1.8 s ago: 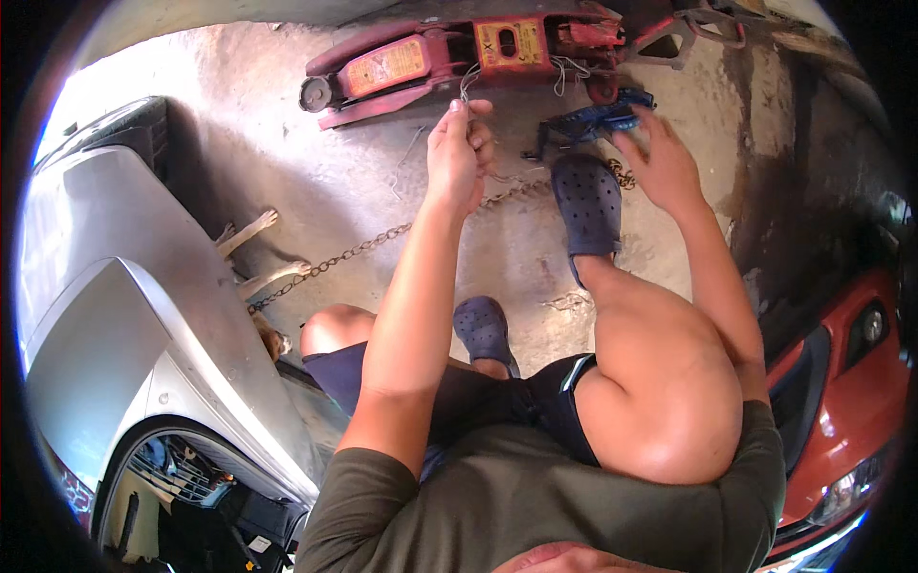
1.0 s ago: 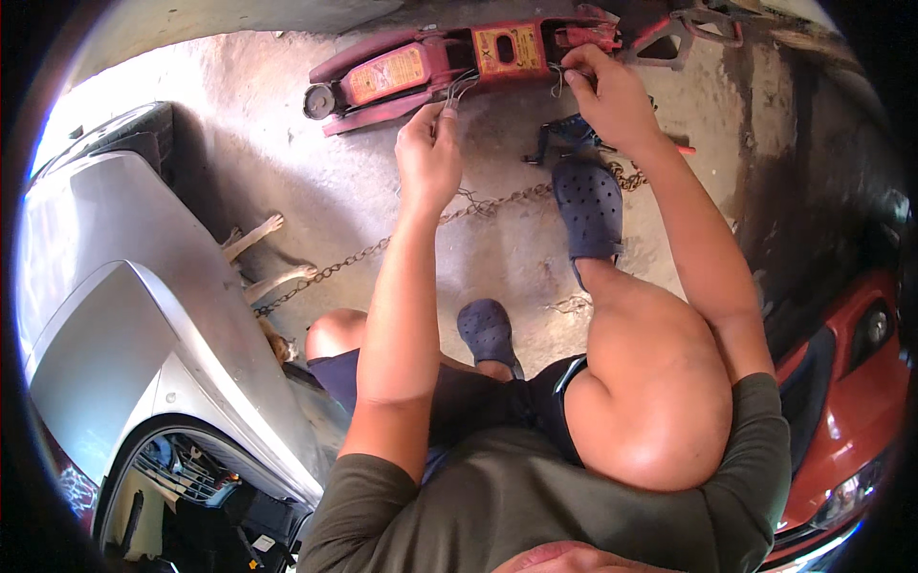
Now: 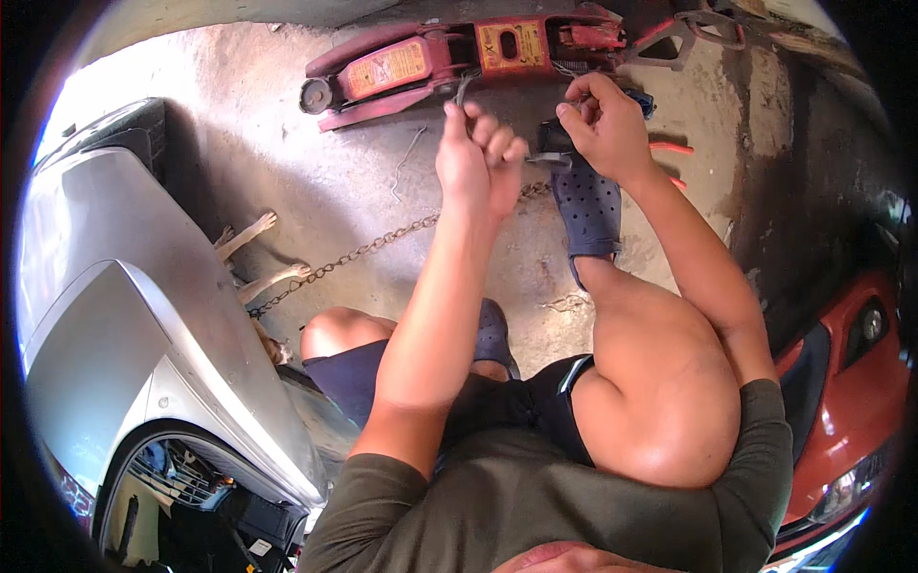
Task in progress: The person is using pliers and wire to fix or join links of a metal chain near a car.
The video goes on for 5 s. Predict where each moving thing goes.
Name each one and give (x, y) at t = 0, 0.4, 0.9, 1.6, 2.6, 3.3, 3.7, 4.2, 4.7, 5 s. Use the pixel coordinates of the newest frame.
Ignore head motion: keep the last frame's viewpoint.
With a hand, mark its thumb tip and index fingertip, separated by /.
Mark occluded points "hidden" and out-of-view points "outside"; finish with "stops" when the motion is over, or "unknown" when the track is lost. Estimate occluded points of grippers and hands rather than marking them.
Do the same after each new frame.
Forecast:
looped bundle of silver wire: (465, 89) (544, 113) (513, 108) (510, 46) (517, 84) (527, 110) (538, 107) (543, 88) (544, 69) (547, 67)
left hand: (444, 102)/(476, 109) (454, 78)/(484, 95) (532, 110)/(546, 105) (472, 71)/(457, 58) (545, 87)/(555, 89) (499, 112)/(483, 85) (529, 129)/(522, 112) (532, 105)/(524, 96) (545, 80)/(533, 63) (543, 79)/(532, 64)
right hand: (560, 112)/(573, 99) (544, 128)/(562, 85) (557, 115)/(562, 94) (544, 47)/(551, 62) (573, 91)/(573, 68) (566, 104)/(560, 73) (568, 98)/(561, 66) (566, 80)/(555, 49) (560, 74)/(555, 50) (566, 60)/(554, 47)

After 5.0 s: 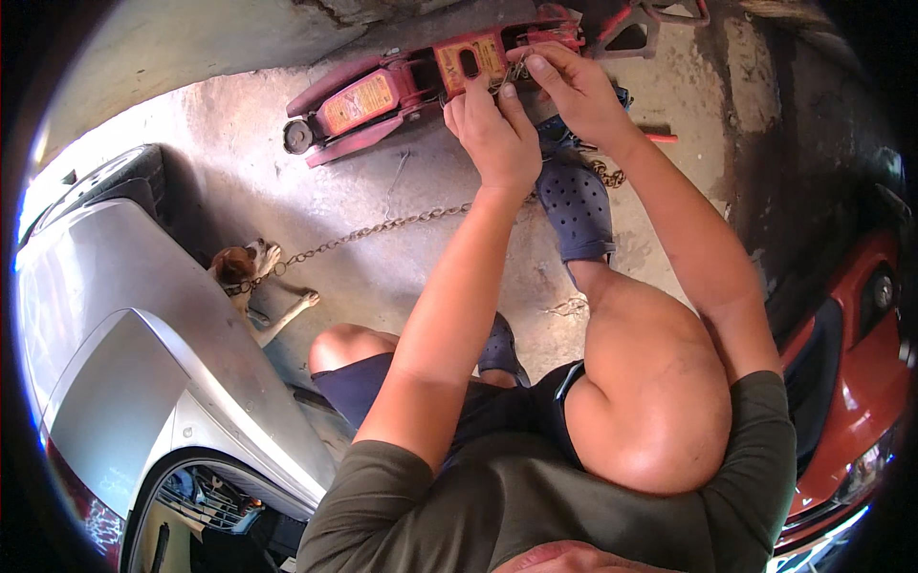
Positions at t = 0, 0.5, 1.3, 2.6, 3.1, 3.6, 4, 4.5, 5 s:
looped bundle of silver wire: (509, 77) (502, 99) (507, 125) (487, 108) (478, 91) (461, 97) (485, 123) (489, 126) (496, 127)
left hand: (507, 90)/(494, 77) (510, 112)/(497, 97) (530, 133)/(507, 139) (469, 108)/(467, 114) (462, 89)/(476, 90) (479, 105)/(480, 100) (494, 130)/(479, 124) (475, 132)/(477, 130) (480, 143)/(481, 147)
right hand: (525, 68)/(514, 55) (487, 73)/(492, 71) (497, 101)/(504, 93) (512, 120)/(491, 93) (494, 110)/(485, 79) (470, 99)/(496, 94) (478, 102)/(509, 118) (483, 115)/(517, 125) (486, 122)/(519, 129)

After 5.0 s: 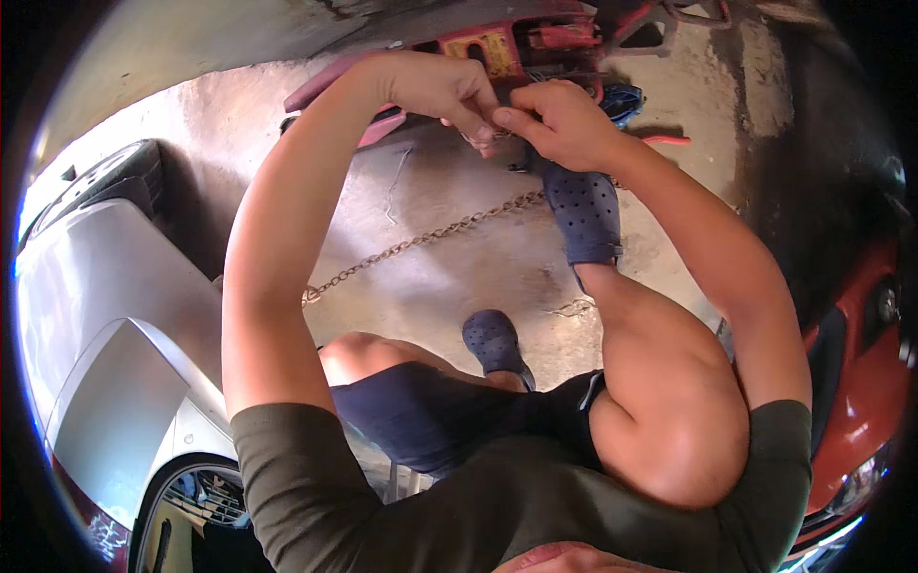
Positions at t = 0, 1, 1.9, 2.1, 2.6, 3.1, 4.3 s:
rusty metal chain: (445, 232) (445, 232) (445, 232) (445, 232) (445, 232) (445, 232) (537, 253)
short piece of silver wire: (394, 180) (394, 180) (394, 180) (394, 180) (394, 180) (525, 219) hidden
left hand: (488, 143)/(488, 147) (522, 138)/(510, 125) (505, 145)/(487, 101) (505, 150)/(489, 107) (390, 175)/(377, 162) (517, 216)/(516, 209) (561, 206)/(572, 218)
right hand: (495, 121)/(528, 128) (504, 108)/(531, 113) (524, 139)/(505, 121) (527, 148)/(516, 132) (671, 137)/(679, 108) (599, 204)/(590, 190) (647, 161)/(657, 165)

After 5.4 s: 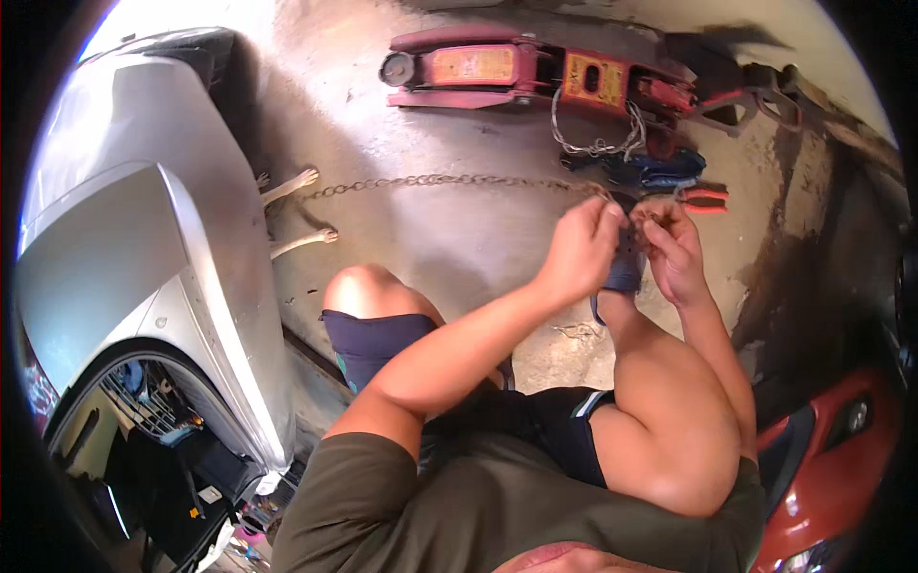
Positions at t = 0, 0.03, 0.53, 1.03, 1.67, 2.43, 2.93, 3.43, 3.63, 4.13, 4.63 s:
rusty metal chain: (466, 179) (471, 176) (507, 186) (531, 187) (590, 207) (620, 214) (584, 210) (501, 185) (466, 184) (448, 215) (403, 224)
short piece of silver wire: (631, 218) (632, 216) (657, 201) (671, 200) (745, 269) (741, 314) (717, 252) (619, 191) (596, 199) (563, 194) (511, 210)
left hand: (617, 209)/(621, 230) (614, 205)/(616, 226) (628, 244)/(615, 266) (635, 242)/(619, 262) (620, 206)/(618, 224) (623, 171)/(619, 193) (615, 219)/(627, 232) (584, 214)/(590, 219) (567, 208)/(571, 211) (554, 212)/(552, 208) (501, 215)/(481, 199)
right hand: (651, 225)/(657, 217) (649, 223)/(655, 215) (629, 231)/(621, 214) (630, 233)/(624, 215) (648, 248)/(648, 226) (649, 230)/(650, 215) (646, 238)/(636, 222) (608, 205)/(598, 189) (608, 209)/(602, 203) (584, 209)/(586, 202) (538, 218)/(540, 215)

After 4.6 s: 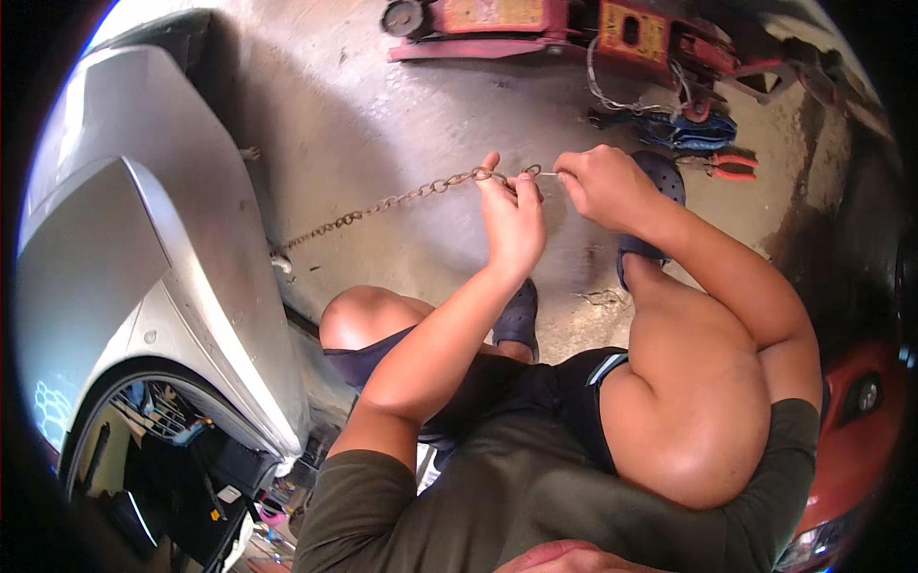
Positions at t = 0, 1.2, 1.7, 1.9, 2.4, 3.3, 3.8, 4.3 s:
rusty metal chain: (416, 193) (400, 219) (406, 220) (399, 220) (400, 213) (406, 208) (413, 200) (397, 197)
short piece of silver wire: (548, 173) (499, 135) (544, 139) (549, 150) (549, 150) (527, 162) (527, 169) (487, 164)
left hand: (523, 177)/(499, 160) (508, 173)/(482, 160) (526, 178)/(487, 160) (517, 179)/(477, 163) (517, 179)/(496, 162) (509, 186)/(510, 164) (508, 185)/(531, 157) (473, 182)/(476, 173)
right hand: (566, 179)/(566, 176) (519, 137)/(519, 134) (564, 132)/(568, 129) (571, 139)/(576, 136) (572, 145)/(579, 145) (545, 162)/(548, 162) (537, 163)/(539, 165) (504, 165)/(491, 165)

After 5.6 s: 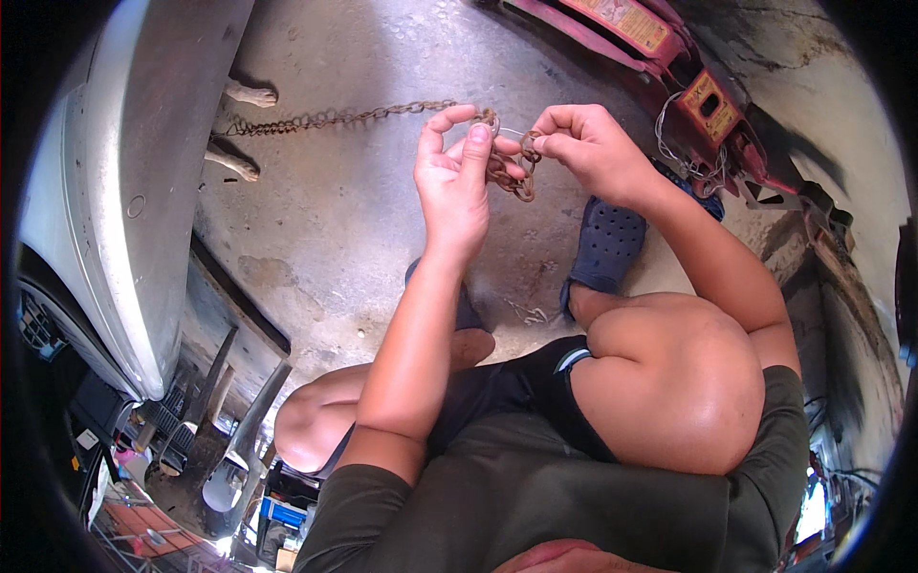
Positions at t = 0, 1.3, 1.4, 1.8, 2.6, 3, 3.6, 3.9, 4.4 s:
rusty metal chain: (402, 109) (387, 116) (387, 115) (405, 107) (398, 122) (386, 130) (397, 136) (401, 133) (409, 133)
short piece of silver wire: (512, 132) (497, 132) (501, 125) (536, 122) (535, 106) (540, 92) (566, 106) (576, 147) (586, 143)
left hand: (480, 126)/(484, 122) (467, 124)/(466, 124) (465, 110)/(467, 106) (532, 109)/(533, 93) (546, 121)/(544, 89) (536, 124)/(546, 93) (545, 130)/(559, 108) (570, 136)/(587, 106) (574, 154)/(589, 129)
right hand: (535, 145)/(536, 154) (550, 139)/(546, 135) (563, 143)/(555, 133) (590, 148)/(578, 127) (568, 170)/(573, 142) (557, 184)/(559, 170) (572, 178)/(575, 156) (580, 181)/(572, 98) (596, 175)/(591, 113)

